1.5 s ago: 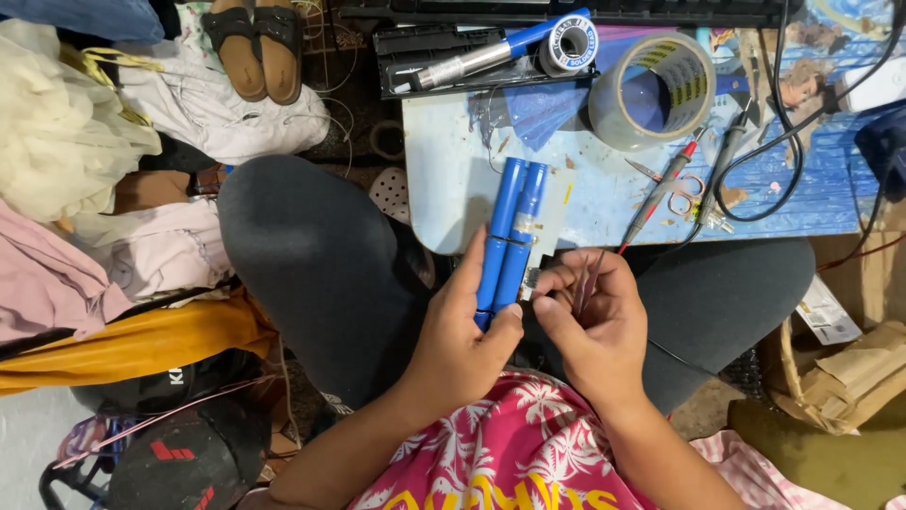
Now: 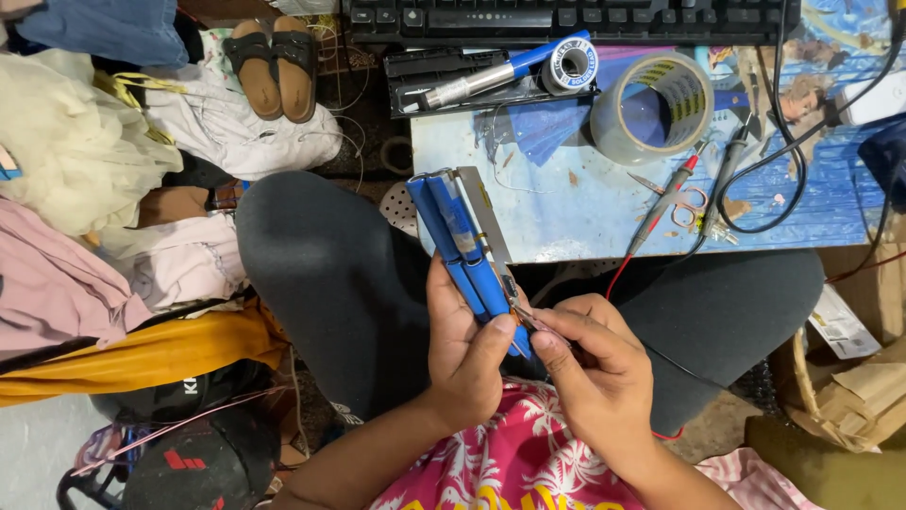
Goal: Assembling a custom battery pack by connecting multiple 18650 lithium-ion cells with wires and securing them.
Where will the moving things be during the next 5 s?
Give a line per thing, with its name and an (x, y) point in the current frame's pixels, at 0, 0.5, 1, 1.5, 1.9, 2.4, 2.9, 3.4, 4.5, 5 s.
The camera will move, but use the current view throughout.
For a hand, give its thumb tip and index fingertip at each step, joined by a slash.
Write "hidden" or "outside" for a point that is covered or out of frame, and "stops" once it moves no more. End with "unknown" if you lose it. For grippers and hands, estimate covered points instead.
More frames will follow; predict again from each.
blue 18650 battery pack with circuit board: (478, 269) (479, 270) (482, 268) (487, 269) (479, 268) (511, 266) (515, 263) (516, 267) (492, 249) (482, 243)
pink tweezers: (549, 333) (547, 331) (547, 331) (545, 328) (558, 330) (586, 305) (578, 303) (567, 307) (573, 276) (588, 314)
left hand: (505, 317)/(465, 232) (509, 315)/(470, 233) (509, 316)/(474, 232) (511, 314)/(478, 231) (508, 314)/(467, 233) (530, 317)/(483, 236) (530, 317)/(482, 234) (531, 315)/(493, 234) (508, 296)/(471, 223) (486, 294)/(461, 218)
right hand: (538, 338)/(536, 312) (538, 337)/(534, 317) (542, 336)/(537, 322) (547, 334)/(536, 321) (555, 343)/(549, 328) (551, 300)/(549, 308) (551, 292)/(554, 309) (549, 295)/(555, 309) (578, 294)/(562, 265) (574, 341)/(587, 274)

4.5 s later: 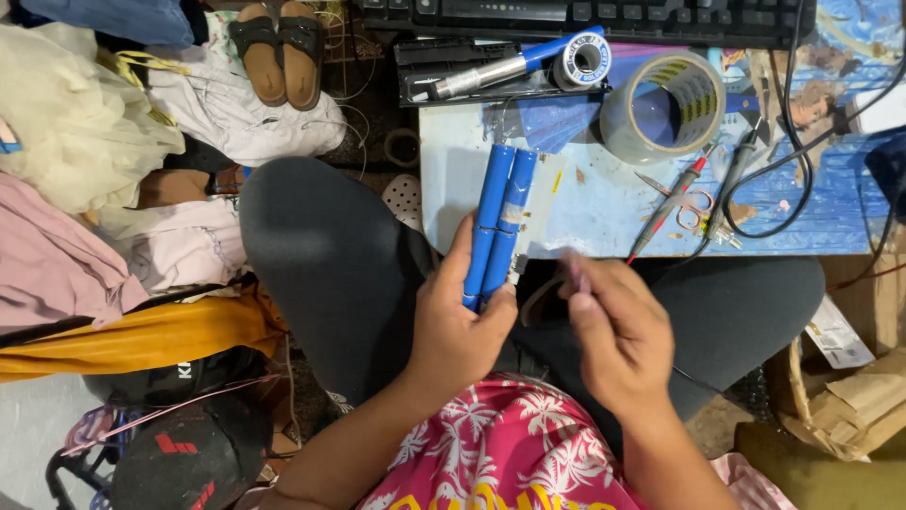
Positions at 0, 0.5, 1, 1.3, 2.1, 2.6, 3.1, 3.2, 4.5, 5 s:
pink tweezers: (576, 273) (590, 312) (572, 307) (565, 302) (563, 302) (566, 301) (564, 305) (564, 309) (639, 225) (622, 186)
left hand: (509, 291)/(476, 217) (488, 288)/(465, 212) (483, 288)/(465, 211) (486, 288)/(468, 206) (485, 282)/(467, 203) (485, 289)/(467, 210) (485, 288)/(470, 214) (486, 289)/(471, 212) (503, 302)/(481, 225) (503, 295)/(486, 217)
right hand: (581, 292)/(566, 261) (574, 339)/(590, 272) (544, 307)/(543, 287) (534, 299)/(534, 286) (538, 296)/(531, 286) (547, 298)/(536, 287) (541, 303)/(533, 294) (540, 306)/(532, 296) (594, 206)/(625, 206) (550, 199)/(602, 181)

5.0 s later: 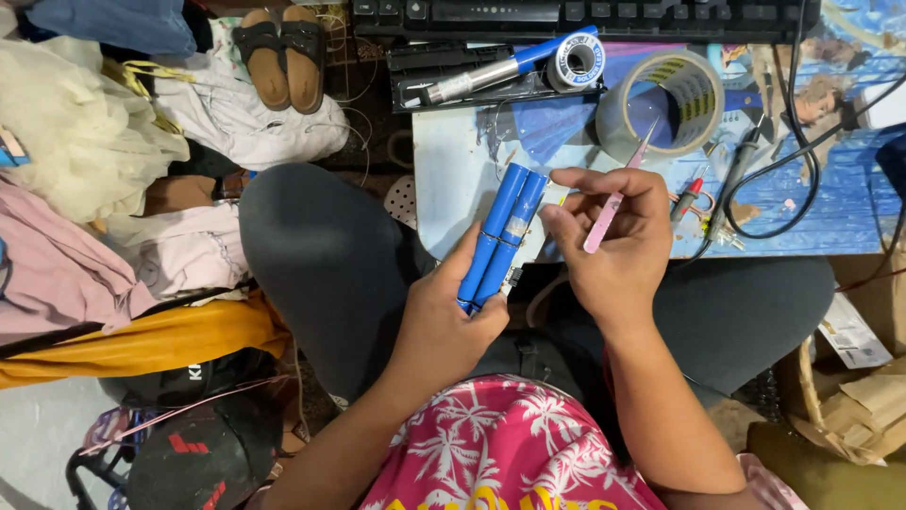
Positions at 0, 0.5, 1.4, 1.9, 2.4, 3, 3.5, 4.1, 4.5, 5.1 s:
blue 18650 battery pack with circuit board: (500, 249) (499, 249) (499, 253) (498, 249) (493, 253) (500, 250) (529, 149) (524, 131) (521, 131) (518, 140)
pink tweezers: (619, 191) (619, 186) (610, 193) (616, 201) (579, 296) (589, 276) (628, 189) (617, 153) (613, 151) (607, 151)
left hand: (500, 302)/(483, 223) (500, 301)/(479, 218) (495, 305)/(480, 227) (494, 303)/(480, 228) (501, 305)/(471, 234) (503, 286)/(480, 216) (517, 205)/(490, 129) (520, 168)/(494, 95) (514, 168)/(493, 102) (516, 160)/(498, 110)
right hand: (546, 205)/(599, 186) (549, 203)/(600, 188) (546, 210)/(592, 200) (567, 200)/(589, 189) (521, 307)/(545, 294) (529, 285)/(563, 266) (555, 197)/(602, 174) (550, 169)/(589, 138) (552, 171)/(585, 135) (550, 174)/(580, 137)

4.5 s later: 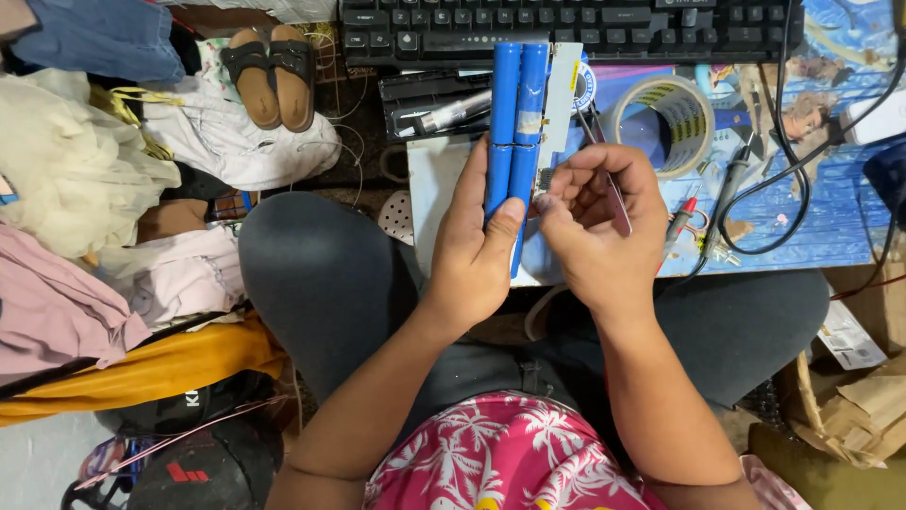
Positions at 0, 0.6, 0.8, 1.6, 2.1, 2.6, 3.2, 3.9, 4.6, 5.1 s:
blue 18650 battery pack with circuit board: (515, 159) (512, 167) (499, 170) (456, 191) (455, 194) (454, 200) (455, 201) (457, 203) (445, 200) (448, 199)
pink tweezers: (607, 176) (601, 177) (593, 174) (571, 204) (564, 206) (563, 202) (569, 196) (592, 201) (557, 268) (563, 254)
left hand: (510, 196)/(486, 131) (512, 188)/(491, 137) (517, 179)/(486, 142) (485, 170)/(453, 160) (487, 179)/(466, 175) (482, 178)/(466, 182) (484, 179)/(459, 171) (479, 180)/(455, 178) (469, 181)/(448, 177) (465, 179)/(441, 168)
right hand: (547, 196)/(579, 161) (546, 200)/(573, 163) (534, 199)/(561, 162) (509, 217)/(534, 197) (496, 224)/(533, 211) (509, 211)/(536, 204) (518, 209)/(543, 199) (604, 216)/(623, 150) (535, 249)/(538, 239) (546, 237)/(550, 229)

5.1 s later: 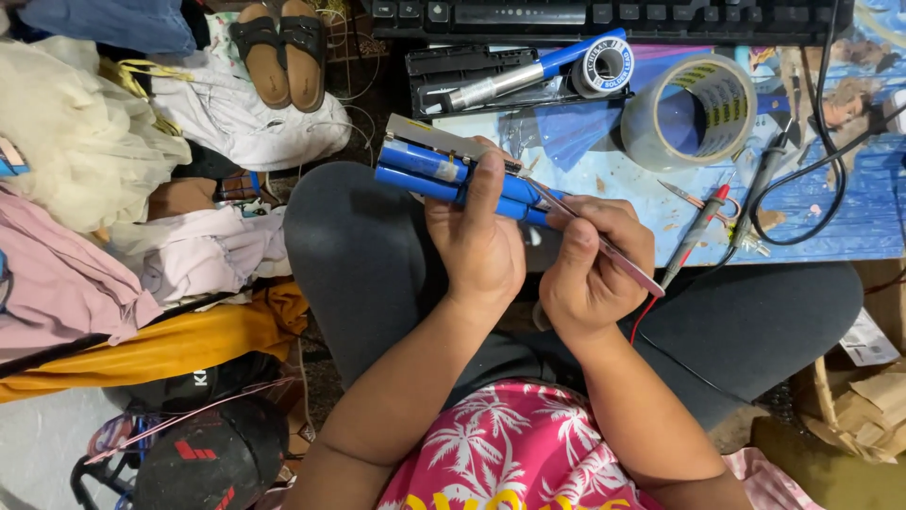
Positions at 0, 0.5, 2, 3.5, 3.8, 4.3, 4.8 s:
blue 18650 battery pack with circuit board: (477, 180) (475, 179) (481, 183) (493, 212) (513, 222) (502, 222) (510, 216)
pink tweezers: (597, 239) (591, 236) (599, 236) (576, 213) (594, 216) (577, 213) (583, 215)
left hand: (496, 159)/(471, 148) (497, 155)/(470, 150) (503, 164)/(471, 144) (495, 217)/(467, 174) (505, 275)/(501, 248) (502, 210)/(501, 170) (501, 193)/(498, 191)
right hand: (581, 221)/(583, 213) (569, 214)/(570, 204) (577, 219)/(572, 210) (499, 248)/(562, 195) (519, 248)/(573, 200) (510, 246)/(552, 198) (528, 219)/(559, 197)

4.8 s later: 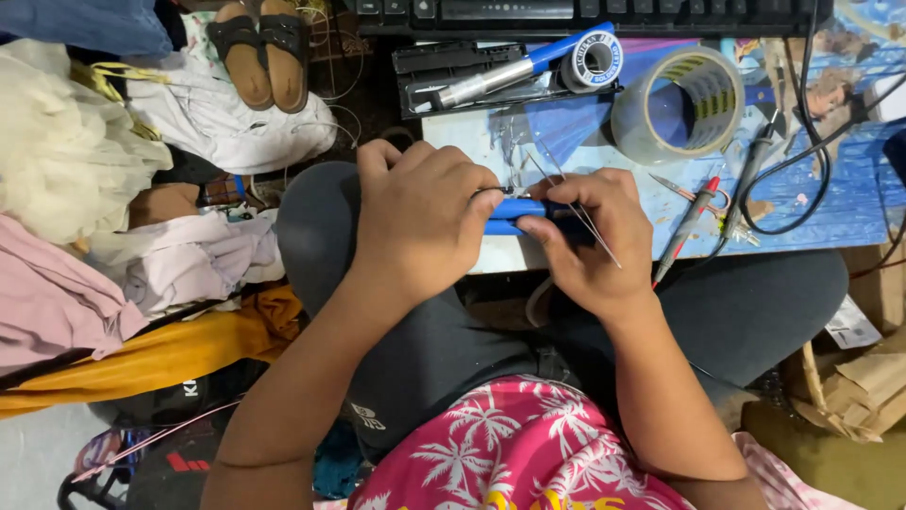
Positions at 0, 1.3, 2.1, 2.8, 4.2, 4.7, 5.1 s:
blue 18650 battery pack with circuit board: (504, 214) (521, 218) (534, 212) stops
pink tweezers: (578, 211) (613, 209) (609, 271) (609, 245) (633, 208) stops
left hand: (494, 191)/(491, 189) (502, 198)/(505, 194) (515, 190)/(520, 189) (513, 191)/(524, 188) (516, 188)/(531, 189) stops
right hand: (522, 216)/(553, 194) (582, 206)/(580, 173) (560, 234)/(581, 239) (572, 210)/(579, 217) (595, 187)/(593, 206) (600, 182)/(595, 198) (598, 179)/(593, 200)

